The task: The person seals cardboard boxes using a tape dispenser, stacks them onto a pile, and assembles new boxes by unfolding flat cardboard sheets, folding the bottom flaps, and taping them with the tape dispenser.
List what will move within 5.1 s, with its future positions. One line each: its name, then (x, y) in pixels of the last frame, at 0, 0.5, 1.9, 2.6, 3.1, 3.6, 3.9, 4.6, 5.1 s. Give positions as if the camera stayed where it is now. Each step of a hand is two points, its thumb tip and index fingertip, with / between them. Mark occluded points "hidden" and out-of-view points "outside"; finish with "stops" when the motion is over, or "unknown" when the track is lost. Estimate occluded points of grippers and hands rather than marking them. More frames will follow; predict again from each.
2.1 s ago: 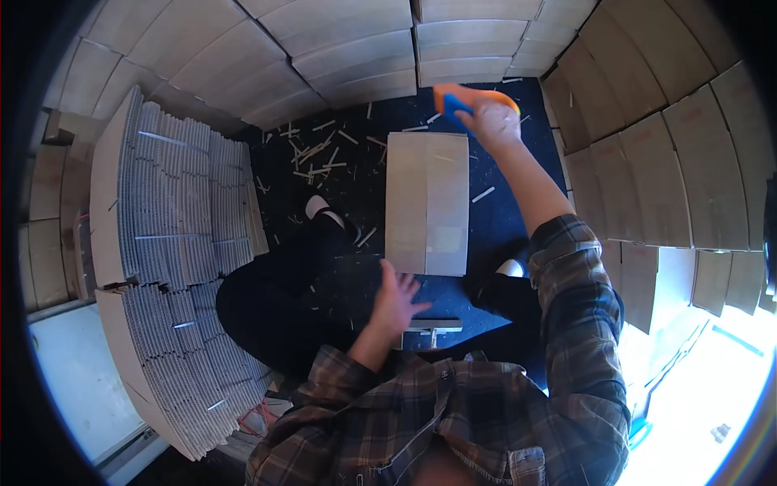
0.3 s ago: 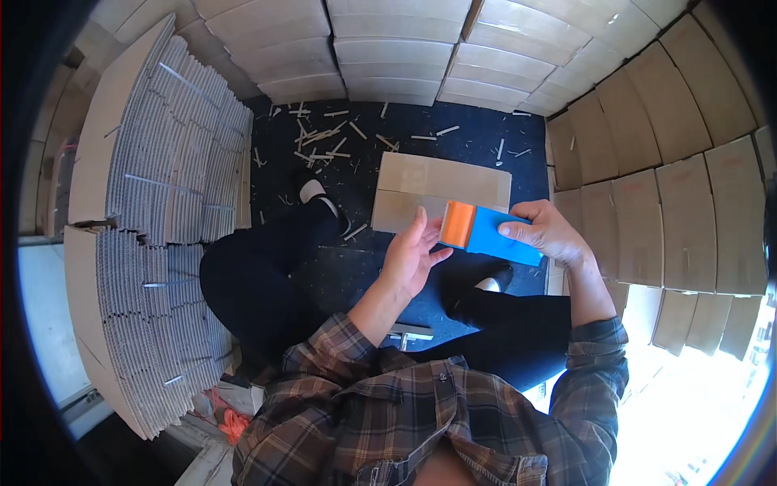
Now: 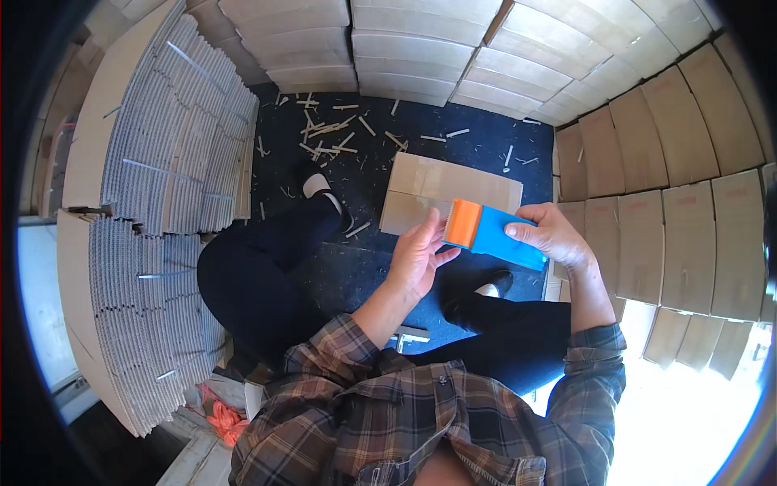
blue and orange tape dispenser: (492, 233) (468, 209) (441, 199) (436, 201) (440, 199) (443, 198) (447, 203) (551, 233) (544, 231)
cardboard box: (447, 198) (447, 198) (447, 198) (439, 208) (431, 200) (446, 201) (456, 206) (462, 208) (481, 206)
left hand: (430, 211)/(449, 216) (361, 182)/(366, 185) (370, 188)/(373, 190) (390, 200)/(391, 200) (377, 193)/(395, 188) (387, 187)/(388, 180) (392, 182)/(389, 172) (374, 180)/(375, 185) (394, 189)/(373, 163)
right hand: (503, 232)/(512, 239) (474, 210)/(491, 213) (436, 199)/(468, 200) (435, 199)/(466, 199) (437, 197)/(465, 198) (433, 197)/(462, 197) (433, 201)/(458, 199) (551, 233)/(561, 233) (539, 229)/(549, 229)

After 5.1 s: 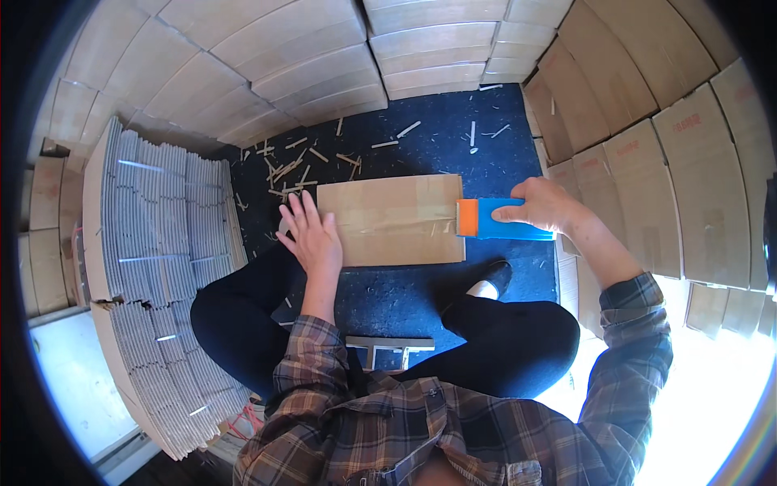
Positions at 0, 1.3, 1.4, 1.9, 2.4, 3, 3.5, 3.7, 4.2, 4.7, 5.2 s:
blue and orange tape dispenser: (501, 219) (527, 221) (539, 225) (518, 226) (486, 220) (481, 223) (513, 217) (503, 220) stops
cardboard box: (391, 220) (422, 209) (426, 208) (432, 204) (425, 199) (413, 206) (395, 208) (384, 213) (378, 217) (368, 245) (344, 278)
left hand: (337, 215)/(312, 196) (457, 226)/(455, 181) (454, 226)/(459, 184) (449, 234)/(457, 198) (451, 235)/(458, 196) (465, 239)/(459, 195) (471, 218)/(454, 168) (471, 211)/(451, 164) (335, 197)/(319, 184) (346, 177)/(349, 178) (279, 215)/(273, 203)
right hand: (498, 217)/(519, 209) (529, 222)/(543, 217) (543, 224)/(555, 219) (520, 226)/(538, 217) (484, 216)/(502, 210) (471, 209)/(480, 203) (487, 186)/(492, 183) (450, 181)/(456, 161) (452, 178)/(461, 165) (444, 241)/(457, 239) (352, 218)/(364, 197)

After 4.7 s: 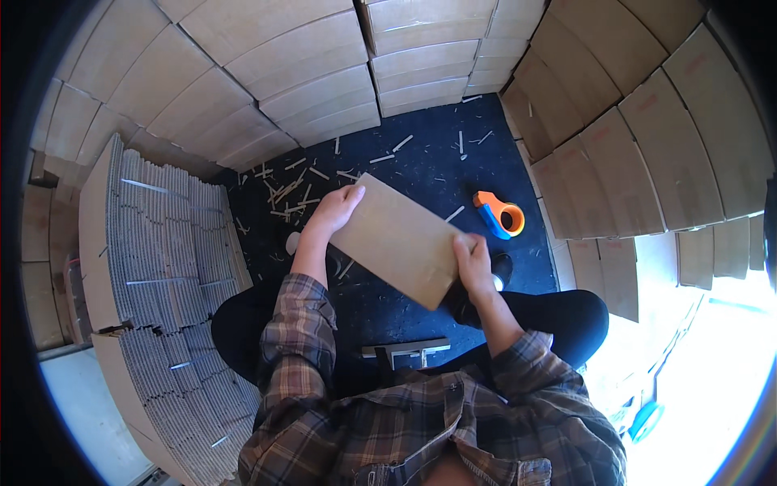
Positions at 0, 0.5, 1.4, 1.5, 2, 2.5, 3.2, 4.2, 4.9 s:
cardboard box: (396, 241) (383, 267) (408, 267) (395, 270) (378, 274) (391, 269) (390, 260) (396, 271) (419, 194)
left hand: (360, 187)/(360, 190) (298, 228)/(287, 218) (365, 261)/(386, 252) (346, 260)/(368, 249) (314, 218)/(308, 212) (332, 208)/(326, 203) (336, 203)/(330, 200) (324, 209)/(324, 207) (268, 243)/(275, 232)
right hand: (455, 237)/(465, 236) (372, 222)/(377, 206) (426, 233)/(411, 238) (429, 238)/(411, 244) (408, 259)/(414, 249) (420, 250)/(424, 238) (418, 250)/(419, 246) (405, 290)/(419, 274) (431, 292)/(474, 241)

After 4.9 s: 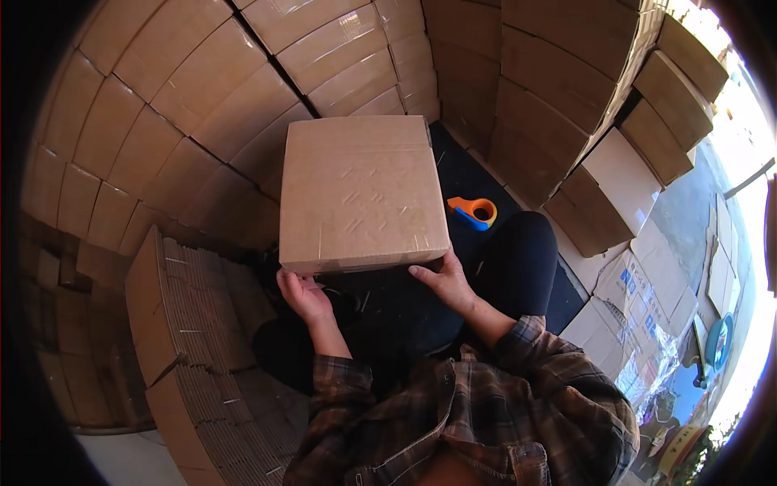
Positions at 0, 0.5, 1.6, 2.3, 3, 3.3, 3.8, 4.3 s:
cardboard box: (362, 193) (474, 183) (690, 149) (637, 170) stops
cardboard box: (148, 306) (148, 306) (148, 306) (148, 306) (148, 306) (147, 306) (132, 297) (213, 233)
left hand: (285, 272)/(289, 264) (372, 324)/(369, 310) (581, 242)/(585, 223) (356, 225)/(349, 207) (187, 345)/(172, 345) (181, 329)/(169, 327) (151, 341)/(140, 335) (242, 344)/(230, 340)
right hand: (411, 271)/(432, 224) (597, 246)/(563, 215) (656, 222)/(669, 217) (650, 210)/(658, 204) (622, 209)/(626, 206) (606, 209)/(608, 205) (562, 180)/(561, 175) (414, 207)/(405, 198)

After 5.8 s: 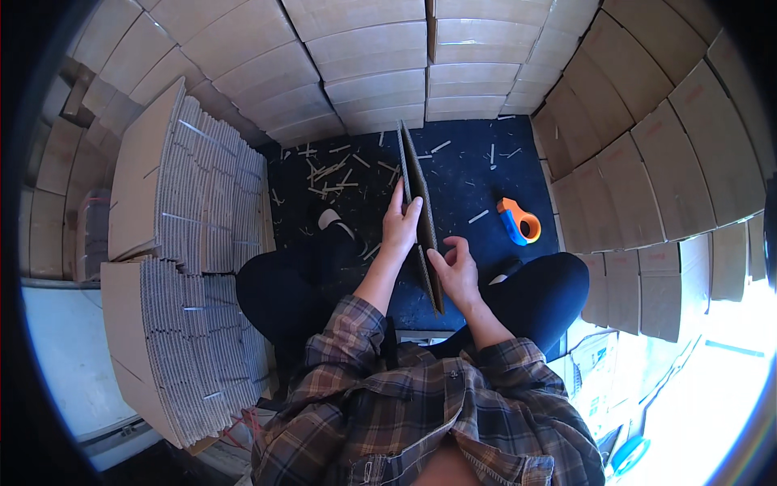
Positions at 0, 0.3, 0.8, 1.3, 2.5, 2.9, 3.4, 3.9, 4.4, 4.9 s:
left hand: (420, 199)/(401, 177) (398, 225)/(389, 193) (414, 252)/(415, 228) (437, 237)/(423, 247) (445, 242)/(443, 188) (444, 222)/(442, 185) (429, 238)/(431, 212) (425, 225)/(400, 196) (428, 232)/(409, 199) (433, 235)/(422, 204)
right hand: (428, 252)/(447, 239) (469, 222)/(473, 226) (457, 198)/(463, 204) (458, 200)/(463, 200) (444, 169)/(443, 143) (441, 180)/(448, 151) (411, 190)/(424, 160) (421, 193)/(429, 165) (416, 177)/(429, 155) (433, 176)/(446, 161)

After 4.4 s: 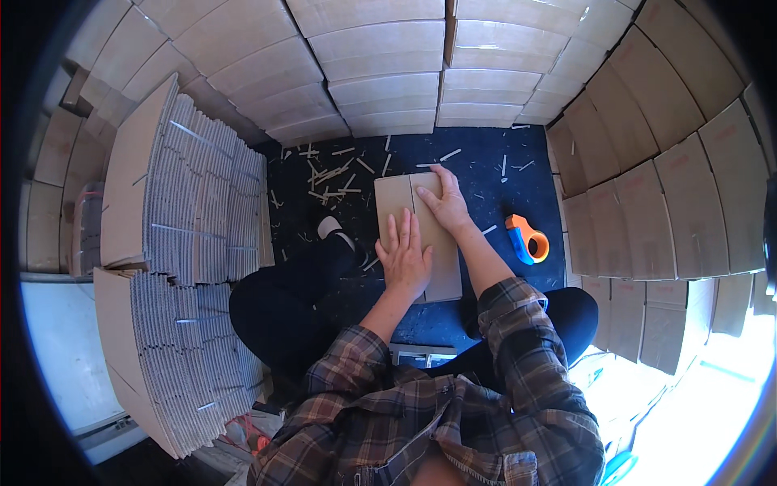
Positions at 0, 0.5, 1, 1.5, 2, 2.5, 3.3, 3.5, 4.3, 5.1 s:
blue and orange tape dispenser: (527, 239) (527, 239) (527, 239) (521, 234) (418, 185) (414, 198) (415, 207) (414, 207) (426, 204) (427, 206)
cardboard box: (418, 237) (426, 239) (423, 240) (423, 242) (427, 246) (426, 254) (424, 245) (424, 245) (424, 245) (435, 245)
left hand: (429, 250)/(411, 215) (435, 254)/(425, 221) (430, 264)/(421, 231) (431, 265)/(422, 232) (439, 259)/(428, 233) (438, 259)/(427, 234) (388, 201)/(393, 205) (386, 199)/(391, 206) (391, 201)/(395, 205) (404, 211)/(400, 210)
right hand: (419, 191)/(434, 166) (438, 191)/(453, 174) (494, 213)/(510, 210) (516, 240)/(526, 238) (437, 177)/(442, 186) (426, 195)/(438, 193) (426, 205)/(444, 206) (425, 203)/(442, 204) (432, 197)/(455, 194) (432, 201)/(456, 198)

